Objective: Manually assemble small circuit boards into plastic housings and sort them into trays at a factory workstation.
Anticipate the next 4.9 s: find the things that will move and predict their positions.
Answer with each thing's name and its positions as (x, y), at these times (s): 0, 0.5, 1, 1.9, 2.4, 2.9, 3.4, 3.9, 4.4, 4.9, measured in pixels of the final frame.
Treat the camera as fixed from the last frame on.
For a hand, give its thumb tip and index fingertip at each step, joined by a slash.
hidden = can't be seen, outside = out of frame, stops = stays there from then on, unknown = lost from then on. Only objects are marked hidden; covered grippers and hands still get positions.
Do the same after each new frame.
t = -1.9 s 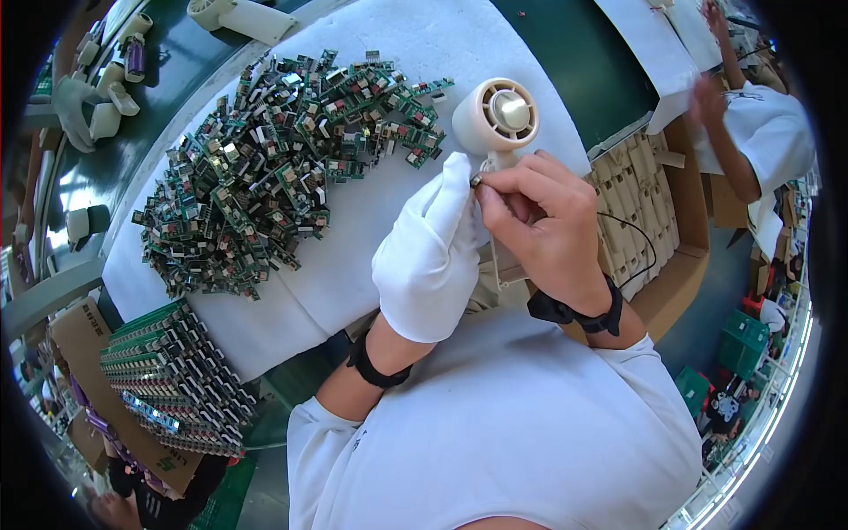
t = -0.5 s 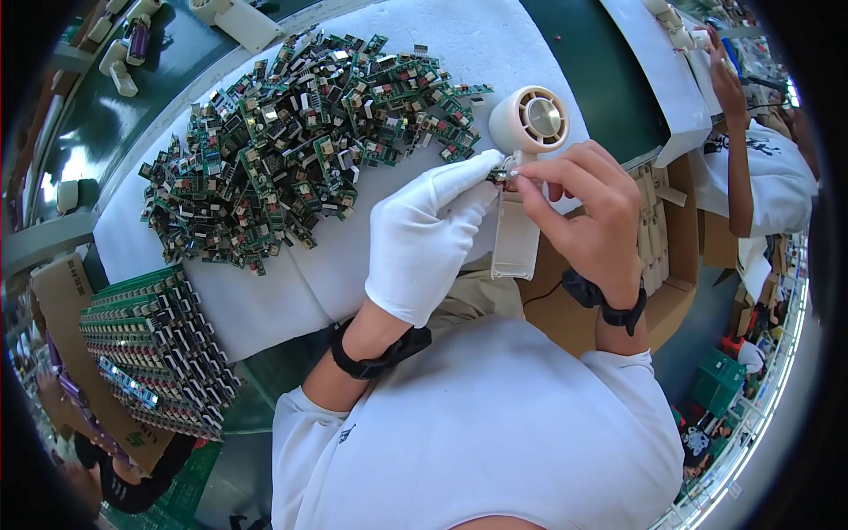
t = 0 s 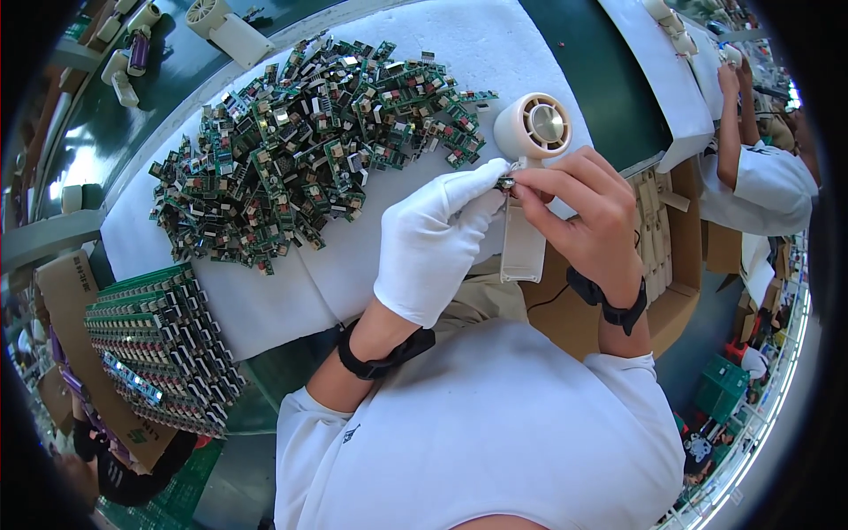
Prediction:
cream handheld fan housing: (530, 166) (528, 169) (534, 169) outside stops
cream handheld fan housing: (119, 77) (119, 77) (119, 77) (119, 77) (35, 204) outside (562, 146) (569, 159) (537, 170) (533, 170)
small green circuit board: (505, 182) (497, 175) hidden hidden hidden (127, 58) stops
small green circuit board: hidden hidden hidden hidden hidden hidden (487, 179) (490, 184) (493, 190) (497, 195)
left hand: (492, 202)/(496, 164) (491, 213)/(499, 167) (504, 220)/(517, 163) (517, 180)/(506, 148) (514, 174)/(505, 137) (511, 189)/(510, 149) (470, 189)/(469, 169) (493, 216)/(505, 184) (464, 226)/(473, 192) (494, 213)/(487, 177)
right hand: (527, 188)/(524, 176) (516, 199)/(516, 189) (550, 177)/(557, 149) (156, 66)/(164, 21) (112, 148)/(120, 126) (467, 60)/(489, 60) (532, 234)/(547, 229) (552, 193)/(544, 169) (527, 205)/(513, 185) (520, 201)/(506, 177)

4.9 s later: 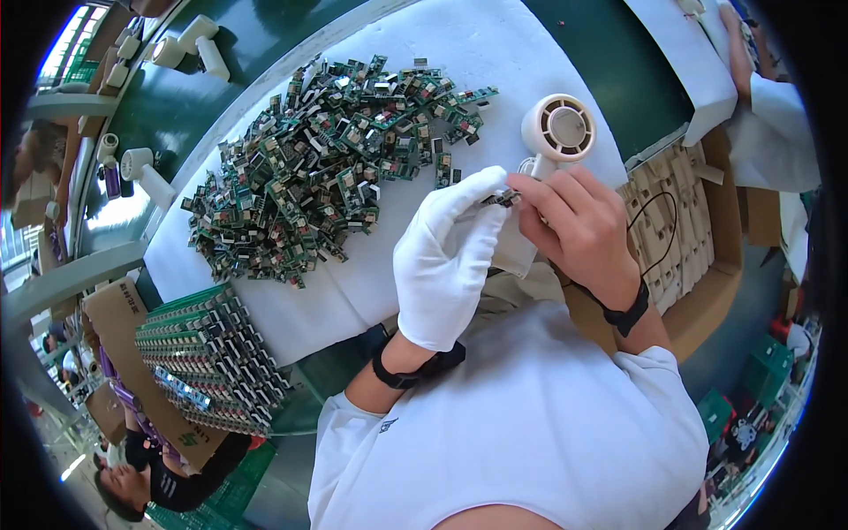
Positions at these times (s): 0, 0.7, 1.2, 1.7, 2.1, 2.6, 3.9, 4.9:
cream handheld fan housing: (545, 162) (560, 157) (557, 156) (568, 168) (536, 172) (541, 175) (532, 172) hidden
small green circuit board: (502, 197) (506, 192) (488, 209) (511, 193) (498, 189) (501, 200) (524, 197) hidden
left hand: (502, 215)/(490, 181) (513, 206)/(499, 174) (506, 216)/(493, 188) (510, 212)/(493, 169) (489, 210)/(488, 171) (489, 219)/(491, 180) (502, 223)/(513, 182) (518, 141)/(515, 124)
right hand: (533, 197)/(512, 176) (542, 197)/(528, 180) (534, 188)/(526, 168) (545, 201)/(533, 185) (521, 203)/(521, 194) (529, 217)/(528, 206) (525, 211)/(526, 205) (526, 202)/(520, 187)

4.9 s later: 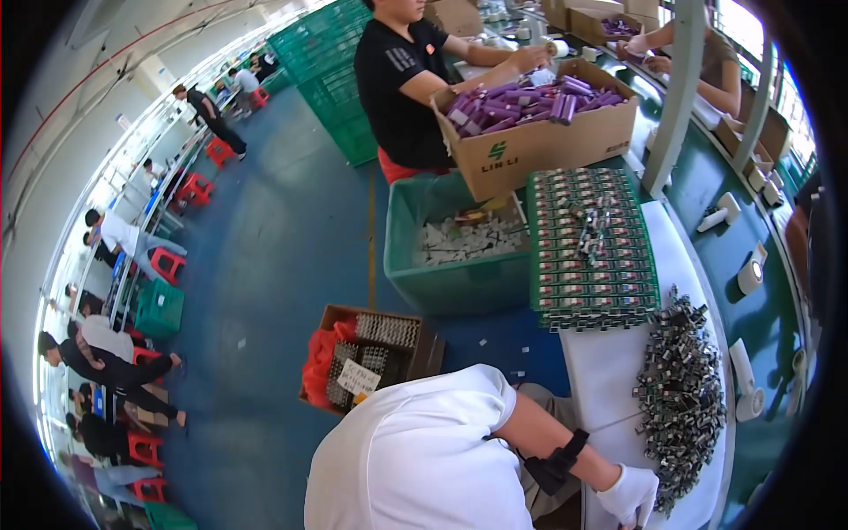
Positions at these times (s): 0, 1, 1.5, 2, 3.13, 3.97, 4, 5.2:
cream handheld fan housing: hidden outside outside outside outside outside outside (768, 353)
small green circuit board: hidden outside (620, 517) (617, 527) (616, 525) outside outside hidden
left hand: outside/(640, 528) (605, 529)/(622, 528) (613, 507)/(626, 506) (615, 512)/(630, 512) (606, 515)/(628, 519) (599, 522)/outside (599, 522)/outside (621, 501)/(643, 493)
right hand: outside outside outside outside outside/(613, 529) outside outside (759, 374)/(759, 385)

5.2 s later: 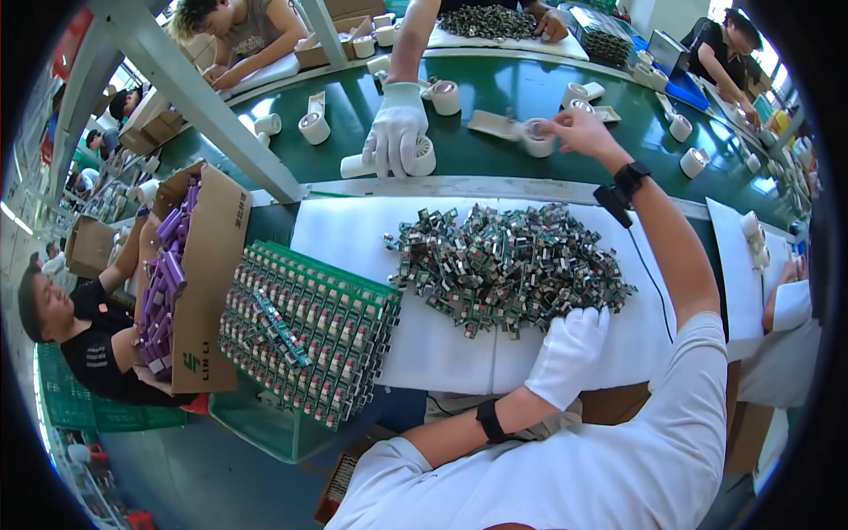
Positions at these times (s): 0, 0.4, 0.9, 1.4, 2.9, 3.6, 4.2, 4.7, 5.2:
cream handheld fan housing: (522, 132) (500, 135) stops
cream handheld fan housing: (591, 114) (574, 116) (648, 235) (599, 330) (596, 332) (627, 357) (623, 357) (598, 347) (586, 348)
small green circuit board: hidden hidden hidden hidden (581, 333) (610, 345) (618, 349) (613, 350) (606, 348)
left hand: (592, 335)/(595, 310) (591, 358)/(600, 334) (574, 351)/(594, 334) (589, 373)/(614, 364) (580, 342)/(587, 319) (603, 355)/(609, 329) (605, 358)/(617, 334) (600, 356)/(611, 336) (590, 356)/(604, 334)
right hand: (539, 129)/(550, 127) (567, 121)/(569, 104) (677, 293)/(675, 269) (652, 359)/(650, 358) (613, 343)/(614, 342) (633, 359)/(630, 352) (624, 360)/(626, 351) (616, 364)/(622, 359) (611, 365)/(613, 357)

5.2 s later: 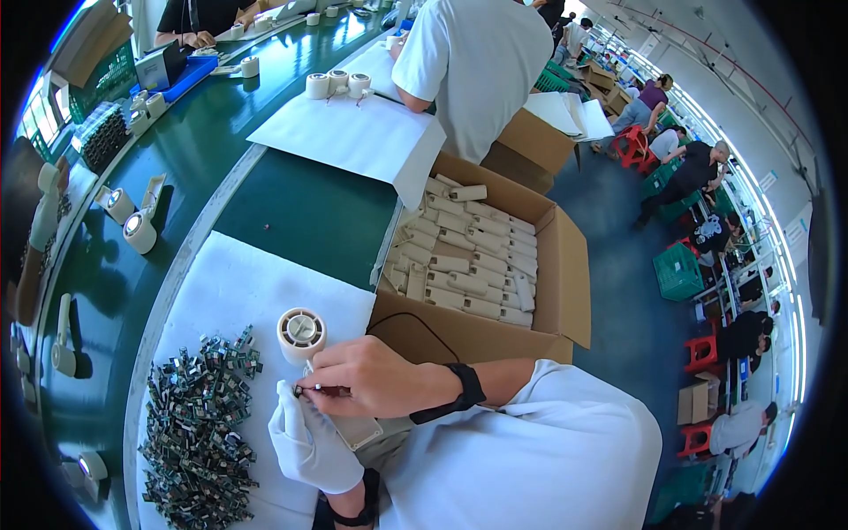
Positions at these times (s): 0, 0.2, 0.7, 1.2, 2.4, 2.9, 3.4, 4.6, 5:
cream handheld fan housing: (319, 363) (316, 361) (309, 363) (311, 361) (338, 339) (342, 334) (338, 310) (118, 292) (118, 292)
cream handheld fan housing: (142, 224) (142, 224) (142, 224) (142, 224) (142, 224) (142, 224) (142, 224) (130, 271) (324, 319)
small green circuit board: (298, 390) (296, 387) (293, 403) (299, 391) (309, 379) (315, 368) (317, 372) hidden hidden
left hand: (305, 403)/(282, 385) (304, 401)/(282, 384) (294, 404)/(278, 387) (298, 398)/(282, 381) (314, 394)/(291, 375) (337, 396)/(298, 373) (245, 433)/(209, 426) (320, 421)/(312, 415) (318, 427)/(307, 408)
right hand: (318, 393)/(309, 387) (315, 394)/(306, 388) (310, 415)/(294, 400) (325, 391)/(318, 382) (323, 372)/(313, 370) (328, 378)/(323, 371) (294, 328)/(249, 302) (101, 274)/(78, 232) (285, 299)/(318, 276)

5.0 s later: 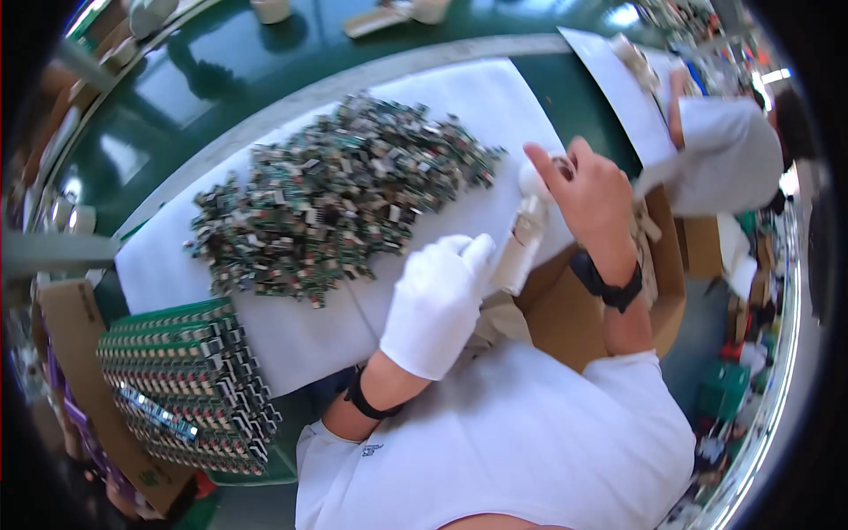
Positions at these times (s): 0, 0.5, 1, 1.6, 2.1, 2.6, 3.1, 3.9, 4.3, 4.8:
cream handheld fan housing: (534, 205) (526, 206) (474, 219) (456, 228) (452, 225) (511, 216) (496, 218) (425, 206) (433, 209) (447, 214)
small green circuit board: hidden hidden hidden (459, 242) (457, 245) (482, 228) (487, 231) (450, 229) (458, 228) (459, 230)
left hand: (476, 280)/(489, 257) (515, 299)/(534, 278) (489, 282)/(496, 252) (462, 252)/(459, 222) (462, 254)/(455, 226) (481, 244)/(477, 206) (480, 244)/(478, 211) (436, 244)/(427, 215) (441, 247)/(433, 216) (446, 242)/(435, 216)
right hand: (539, 163)/(573, 174) (526, 236)/(515, 218) (495, 243)/(497, 235) (487, 257)/(497, 252) (484, 256)/(499, 252) (511, 240)/(510, 233) (509, 246)/(510, 237) (471, 252)/(485, 253) (479, 253)/(490, 255) (492, 250)/(484, 235)

